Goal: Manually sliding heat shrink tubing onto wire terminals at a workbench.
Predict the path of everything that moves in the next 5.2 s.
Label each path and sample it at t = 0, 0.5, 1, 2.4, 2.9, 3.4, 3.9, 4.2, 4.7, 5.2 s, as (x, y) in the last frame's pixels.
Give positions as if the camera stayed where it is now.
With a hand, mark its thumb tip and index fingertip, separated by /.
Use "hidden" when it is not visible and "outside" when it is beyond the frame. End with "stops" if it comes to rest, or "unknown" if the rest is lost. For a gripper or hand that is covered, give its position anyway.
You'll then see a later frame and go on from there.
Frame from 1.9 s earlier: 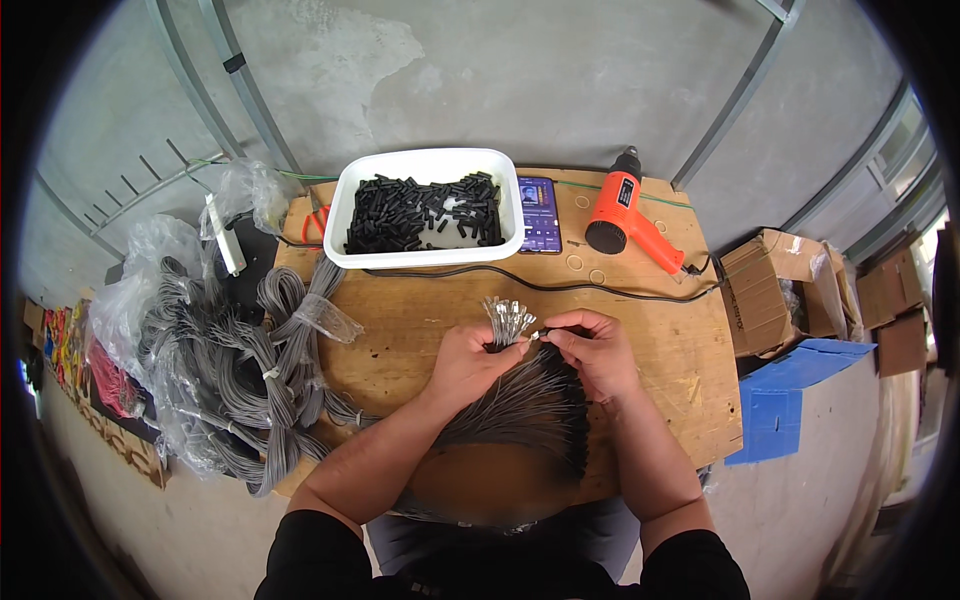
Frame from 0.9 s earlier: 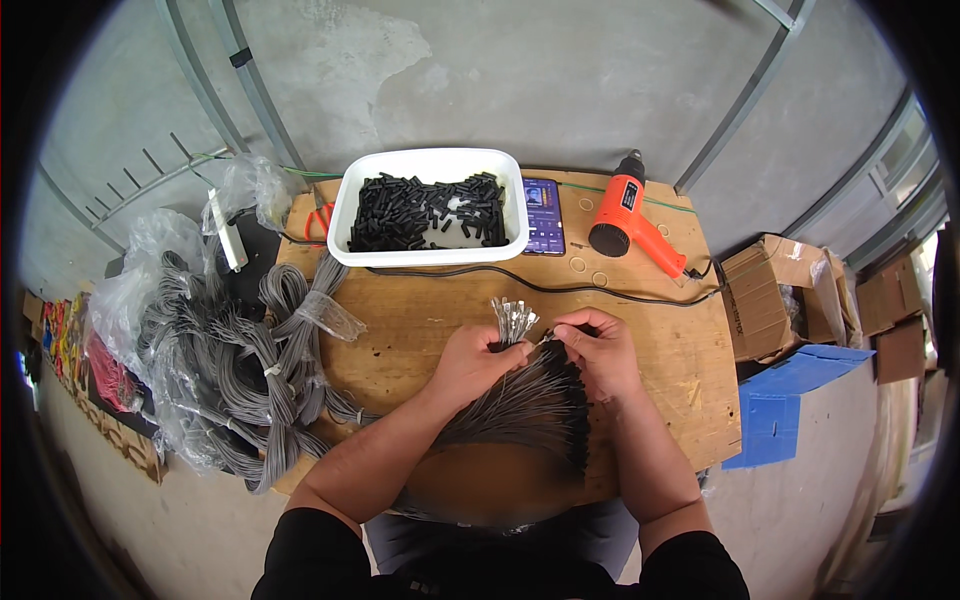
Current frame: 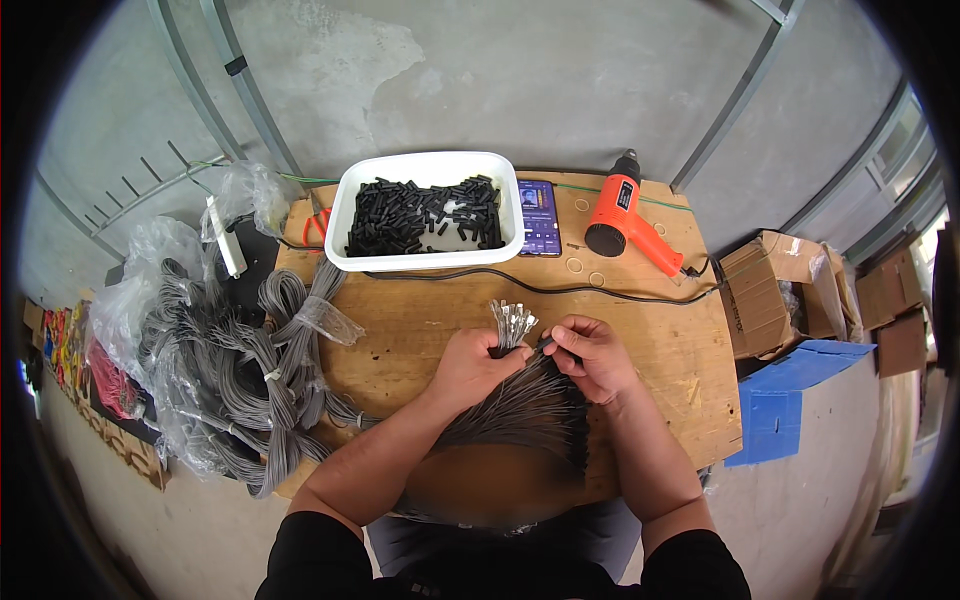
handful of black heat shrink tubes: (576, 357) (590, 328) (561, 354) (579, 347) (575, 336) (577, 337) (576, 339) (577, 337) (579, 355) (577, 361)
black heat shrink tube: hidden hidden hidden (558, 326) (540, 337) (541, 341) (539, 344) (540, 342) (552, 339) (543, 346)
right hand: (558, 328)/(549, 333) (563, 326)/(559, 322) (536, 348)/(537, 340) (574, 315)/(564, 317) (548, 340)/(547, 330) (549, 338)/(545, 327) (546, 339)/(544, 333) (548, 339)/(547, 333) (567, 322)/(554, 331) (559, 331)/(549, 336)

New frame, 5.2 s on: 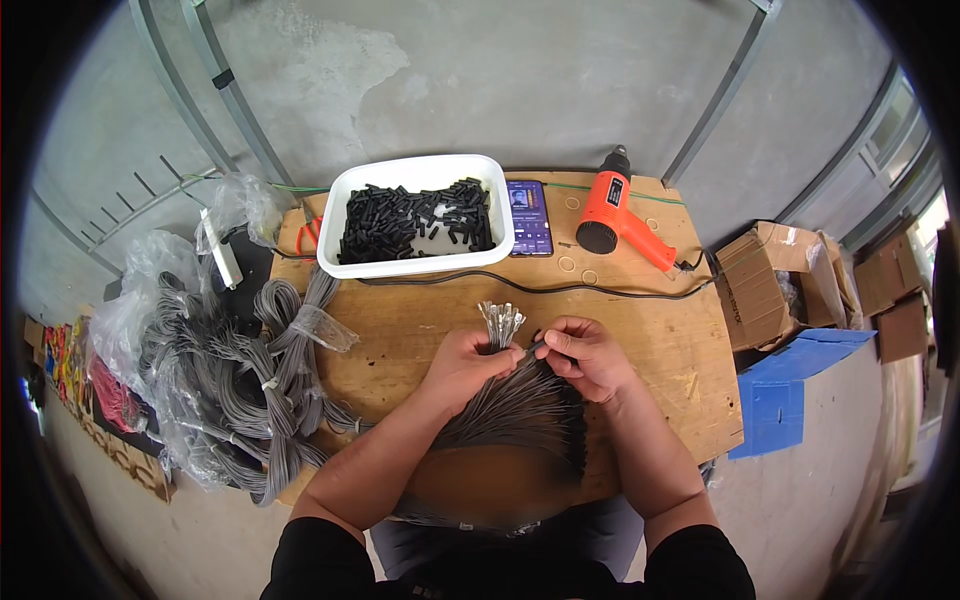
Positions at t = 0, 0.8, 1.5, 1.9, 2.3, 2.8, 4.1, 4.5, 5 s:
handful of black heat shrink tubes: (571, 360) (579, 329) (583, 325) (575, 330) (570, 334) (573, 336) (583, 339) (591, 327) (585, 334)
right hand: (552, 331)/(543, 336) (552, 324)/(547, 319) (556, 316)/(550, 317) (546, 327)/(541, 323) (543, 332)/(539, 325) (544, 334)/(540, 330) (577, 312)/(562, 309) (592, 299)/(581, 296) (580, 308)/(570, 293)

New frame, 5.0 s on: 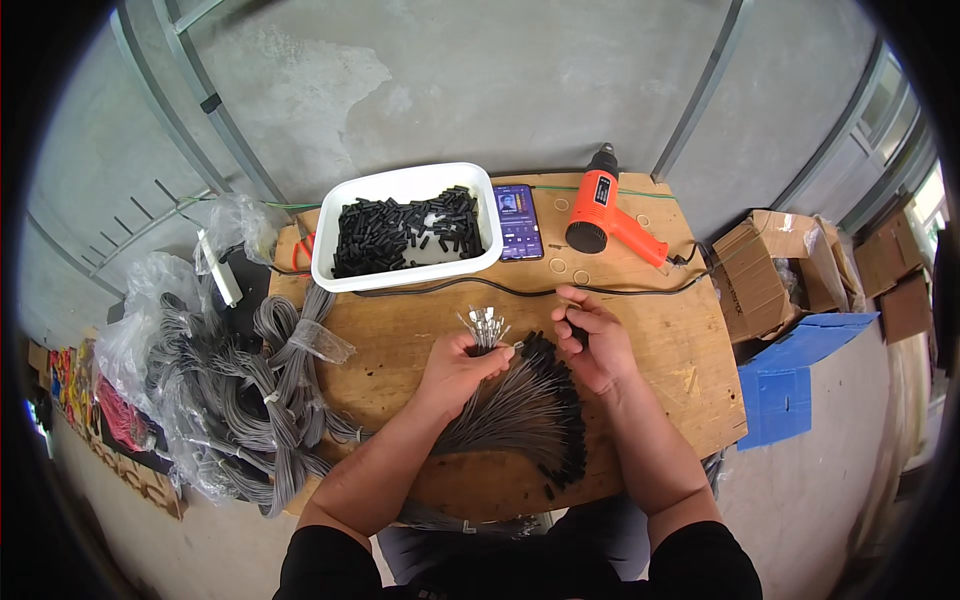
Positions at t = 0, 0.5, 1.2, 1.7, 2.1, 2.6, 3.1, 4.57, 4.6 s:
handful of black heat shrink tubes: (579, 334) (567, 353) (565, 336) (566, 337) (567, 338) (570, 350) (563, 358) (566, 334) (566, 335)
black heat shrink tube: (573, 306) (537, 329) (527, 337) (527, 340) (527, 341) (539, 332) (531, 343) hidden hidden
left hand: (508, 352)/(506, 350) (505, 350)/(504, 348) (507, 347)/(503, 345) (509, 351)/(509, 351) (512, 352)/(512, 352) (510, 351)/(513, 349) (511, 358)/(514, 355) (522, 362)/(535, 359) (522, 362)/(535, 360)
right hand: (573, 309)/(562, 295) (546, 329)/(537, 320) (539, 338)/(533, 328) (539, 342)/(534, 333) (539, 342)/(534, 334) (557, 320)/(543, 324) (547, 330)/(537, 335) (538, 335)/(539, 331) (538, 335)/(538, 333)

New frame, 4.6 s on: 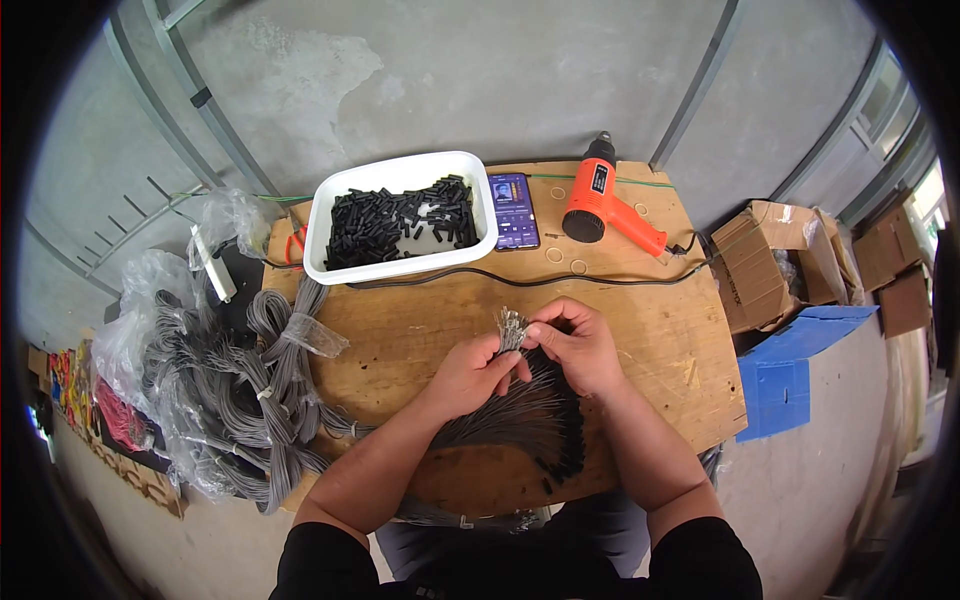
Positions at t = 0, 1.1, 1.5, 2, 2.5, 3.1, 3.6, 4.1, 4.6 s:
handful of black heat shrink tubes: (562, 325) (557, 333) (557, 330) (555, 331) (552, 331) (575, 322) (591, 315) (581, 321) (567, 339)
black heat shrink tube: hidden hidden hidden hidden hidden hidden (579, 292) (573, 302) (542, 313)
left hand: (517, 354)/(531, 352) (502, 339)/(518, 351) (502, 341)/(518, 352) (502, 338)/(514, 347) (503, 339)/(511, 348) (506, 345)/(508, 341) (502, 339)/(501, 337) unknown
right hand: (533, 326)/(534, 324) (529, 332)/(521, 320) (529, 333)/(522, 322) (526, 337)/(530, 330) (525, 334)/(523, 329) (543, 323)/(536, 323) (585, 289)/(576, 280) (577, 294)/(558, 284) (549, 313)/(538, 304)

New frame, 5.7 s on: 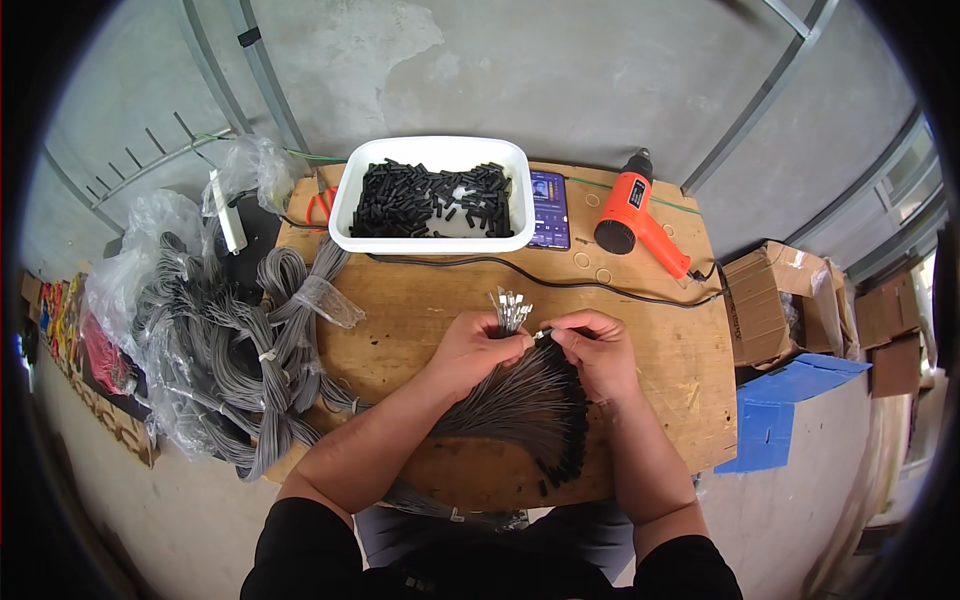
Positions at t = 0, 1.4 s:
handful of black heat shrink tubes: (585, 331) (582, 355)

